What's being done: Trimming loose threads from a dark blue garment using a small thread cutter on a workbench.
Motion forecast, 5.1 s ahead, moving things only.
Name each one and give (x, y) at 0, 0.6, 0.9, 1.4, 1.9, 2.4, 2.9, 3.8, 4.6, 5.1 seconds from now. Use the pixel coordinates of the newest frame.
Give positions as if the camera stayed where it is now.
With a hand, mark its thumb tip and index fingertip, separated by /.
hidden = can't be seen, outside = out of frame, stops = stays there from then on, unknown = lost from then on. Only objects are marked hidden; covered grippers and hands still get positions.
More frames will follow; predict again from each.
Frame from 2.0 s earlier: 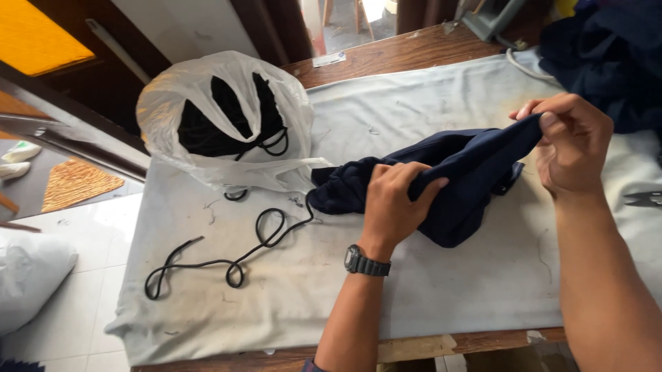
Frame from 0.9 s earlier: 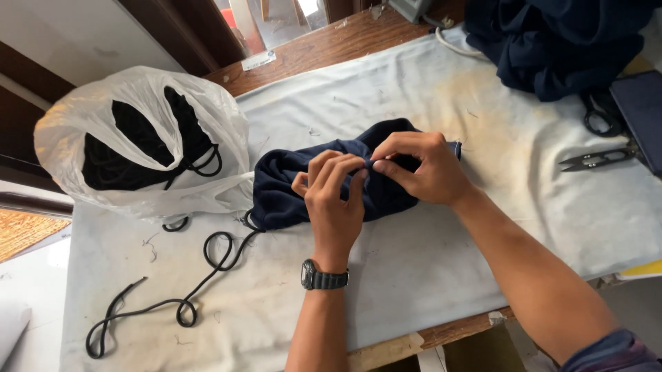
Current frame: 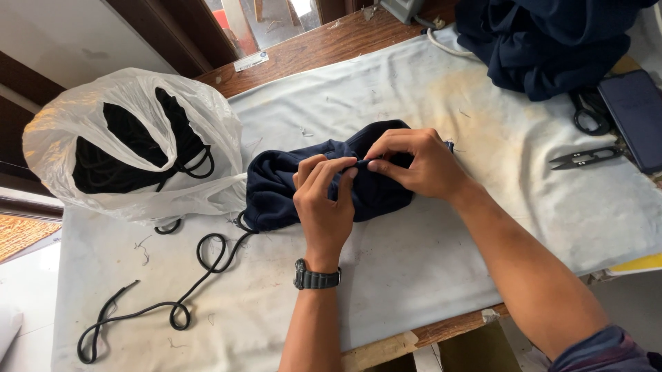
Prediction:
dark blue garment piece: (350, 176) (350, 178) (350, 177) (351, 176) (348, 178) (348, 177) (364, 168) (345, 181) stops
left hand: (353, 166)/(356, 162) (364, 175)/(361, 173) (351, 170)/(346, 173) (348, 165)/(351, 161) (358, 170)/(356, 170) (371, 175)/(364, 177) (248, 165)/(271, 196) (360, 165)/(359, 167) (361, 175)/(361, 179) (365, 172)/(365, 173)
right hand: (367, 162)/(364, 161) (370, 168)/(376, 178) (381, 156)/(388, 168) (375, 165)/(371, 158) (370, 166)/(370, 167) (368, 171)/(369, 173) (458, 88)/(456, 93) (367, 161)/(366, 159) (372, 162)/(373, 162) (370, 170)/(372, 172)

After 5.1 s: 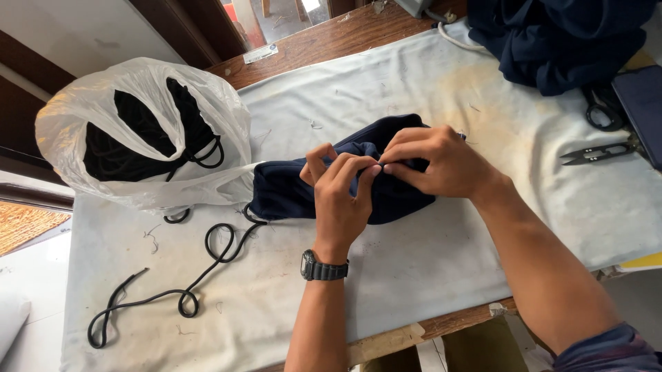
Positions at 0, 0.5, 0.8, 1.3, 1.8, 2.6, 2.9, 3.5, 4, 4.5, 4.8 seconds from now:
right hand: (381, 162)/(382, 165) (395, 148)/(401, 153) (388, 151)/(395, 156) (380, 162)/(379, 161) (378, 167)/(366, 155) (380, 171)/(382, 167) (378, 173)/(382, 168) (382, 175)/(386, 175) (382, 177)/(386, 174) (388, 175)/(389, 176) (382, 177)/(390, 176)

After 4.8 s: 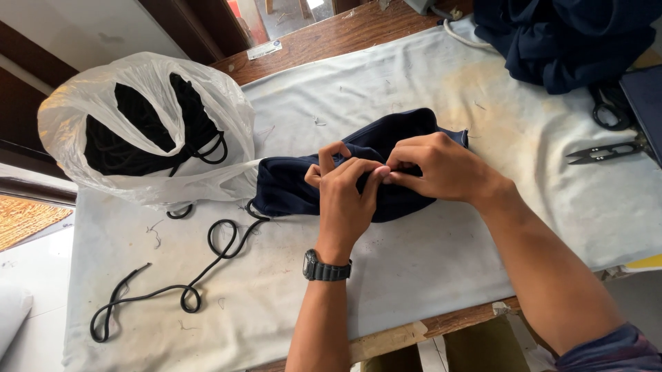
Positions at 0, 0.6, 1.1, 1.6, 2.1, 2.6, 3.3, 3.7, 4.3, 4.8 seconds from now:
left hand: (385, 167)/(383, 171) (382, 171)/(377, 175) (379, 166)/(380, 171) (383, 158)/(370, 159) (382, 160)/(382, 160) (378, 167)/(378, 167) (378, 165)/(377, 170) (374, 169)/(375, 170) (369, 161)/(370, 163) (379, 166)/(375, 167)
right hand: (386, 174)/(394, 173) (382, 178)/(392, 173) (385, 174)/(391, 172) (386, 161)/(394, 163) (386, 162)/(390, 166) (379, 168)/(391, 167) (382, 165)/(389, 165) (381, 171)/(389, 168) (379, 162)/(385, 163) (380, 165)/(391, 167)

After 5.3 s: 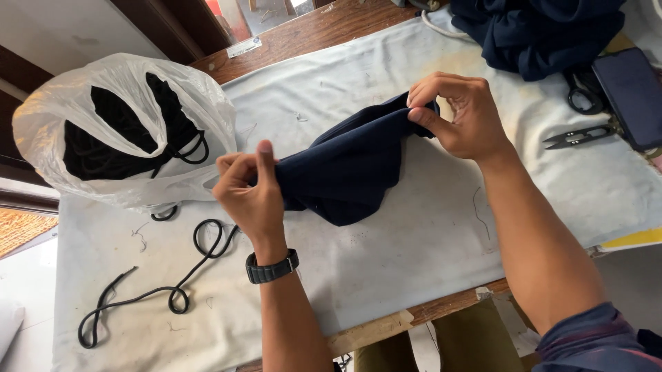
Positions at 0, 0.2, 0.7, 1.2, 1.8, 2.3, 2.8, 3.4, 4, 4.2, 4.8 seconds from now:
dark blue garment piece: (341, 167) (339, 170) (321, 161) (324, 163) (325, 164) (331, 164) (328, 163) stops
left hand: (269, 143)/(278, 165) (239, 143)/(260, 190) (365, 151)/(363, 146) (360, 155)/(359, 162) (359, 158)/(360, 159) (345, 149)/(345, 157) (353, 153)/(353, 160) (357, 157)/(355, 168) (345, 152)/(347, 157) (350, 154)/(351, 160) (357, 156)/(357, 165)
right hand: (404, 108)/(412, 115) (412, 99)/(420, 104) (362, 146)/(368, 148) (364, 149)/(370, 149) (359, 156)/(352, 146) (374, 137)/(374, 139) (364, 149)/(367, 148) (357, 159)/(346, 145) (365, 152)/(370, 147) (364, 153)/(369, 152) (357, 159)/(370, 161)

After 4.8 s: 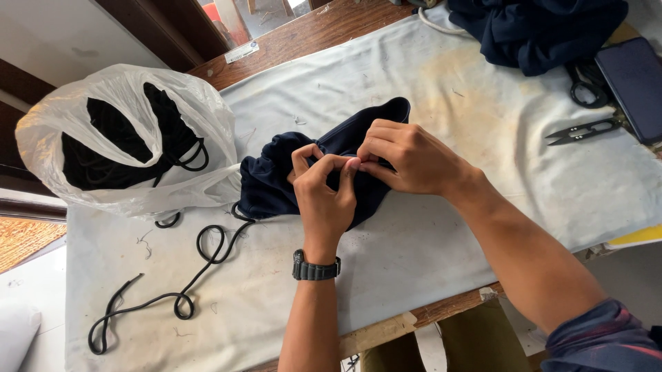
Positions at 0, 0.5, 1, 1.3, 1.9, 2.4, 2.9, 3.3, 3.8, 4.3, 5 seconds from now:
dark blue garment piece: (323, 165) (326, 166) (324, 164) (324, 165) (325, 165) (326, 164) (362, 162) (357, 173) (359, 171) (382, 154) (360, 163)
left hand: (356, 158)/(356, 166) (342, 154)/(347, 162) (350, 155)/(355, 163) (358, 155)/(360, 164) (359, 155)/(360, 163) (359, 155)/(352, 162) (319, 147)/(316, 181) (337, 153)/(323, 193) (346, 155)/(329, 194) (276, 160)/(275, 198) (374, 158)/(348, 130)
right hand: (356, 161)/(369, 162) (365, 157)/(371, 149) (361, 153)/(365, 155) (358, 159)/(364, 154) (360, 156)/(371, 155) (367, 148)/(373, 152) (453, 68)/(452, 77) (421, 83)/(423, 93) (448, 61)/(460, 87) (577, 14)/(568, 48) (480, 50)/(476, 80)

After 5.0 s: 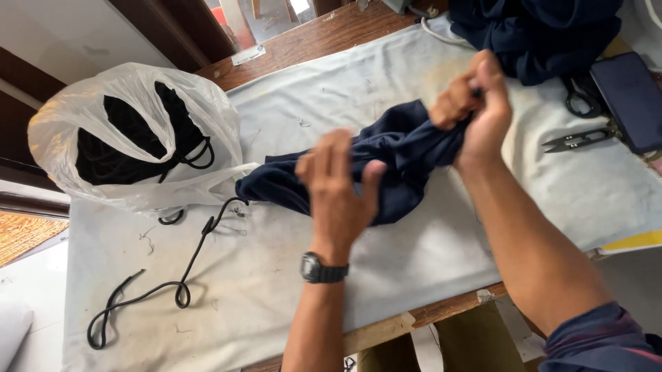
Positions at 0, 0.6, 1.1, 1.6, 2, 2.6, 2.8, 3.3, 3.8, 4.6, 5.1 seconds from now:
dark blue garment piece: (364, 167) (340, 182) (347, 179) (342, 177) (339, 179) (340, 176) (338, 177) (342, 175) (343, 175) (355, 175) (340, 186)
left hand: (378, 162)/(354, 134) (359, 157)/(359, 156) (356, 157)/(358, 165) (361, 163)/(364, 171) (370, 171)/(365, 180) (363, 165)/(364, 176) (369, 169)/(369, 180) (361, 163)/(363, 178) (368, 162)/(367, 183) (300, 152)/(303, 184) (331, 149)/(320, 138)
right hand: (483, 62)/(478, 90) (367, 145)/(358, 139) (366, 149)/(364, 146) (362, 169)/(362, 161) (363, 176)/(355, 158) (373, 172)/(368, 167) (372, 180)/(374, 174) (384, 168)/(385, 160) (374, 174)/(373, 174) (398, 136)/(407, 141) (383, 132)/(387, 132)

